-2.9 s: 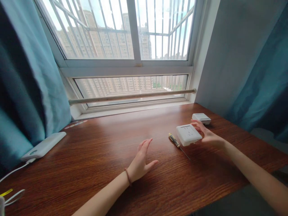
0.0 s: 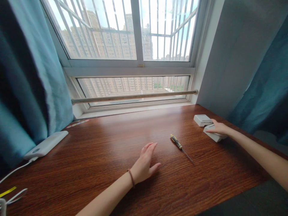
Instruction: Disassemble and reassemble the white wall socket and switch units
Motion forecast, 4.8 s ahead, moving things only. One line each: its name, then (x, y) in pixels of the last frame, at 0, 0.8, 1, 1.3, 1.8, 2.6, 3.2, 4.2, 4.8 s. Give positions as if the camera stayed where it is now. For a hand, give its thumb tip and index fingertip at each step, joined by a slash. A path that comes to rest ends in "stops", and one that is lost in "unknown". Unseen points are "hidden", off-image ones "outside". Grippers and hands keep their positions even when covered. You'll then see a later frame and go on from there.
yellow and black screwdriver: (180, 146) (180, 146) (180, 146) (180, 146) (175, 141) (165, 155) (197, 131) (204, 131) (203, 131)
right hand: (206, 130)/(211, 120) (198, 123)/(210, 114) (198, 123)/(210, 114) (198, 122)/(209, 113) (175, 145)/(177, 145) (163, 153)/(163, 156) (197, 133)/(197, 134) (206, 134)/(207, 135) (205, 133)/(207, 134)

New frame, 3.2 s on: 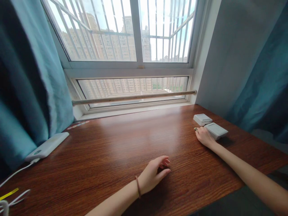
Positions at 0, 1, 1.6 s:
yellow and black screwdriver: (197, 130) (203, 130) (202, 130)
right hand: (196, 131)/(197, 133) (206, 132)/(207, 134) (205, 132)/(206, 133)

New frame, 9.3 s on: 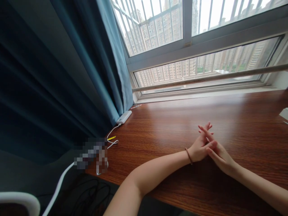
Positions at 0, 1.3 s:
left hand: (219, 144)/(208, 123) (220, 143)/(226, 142)

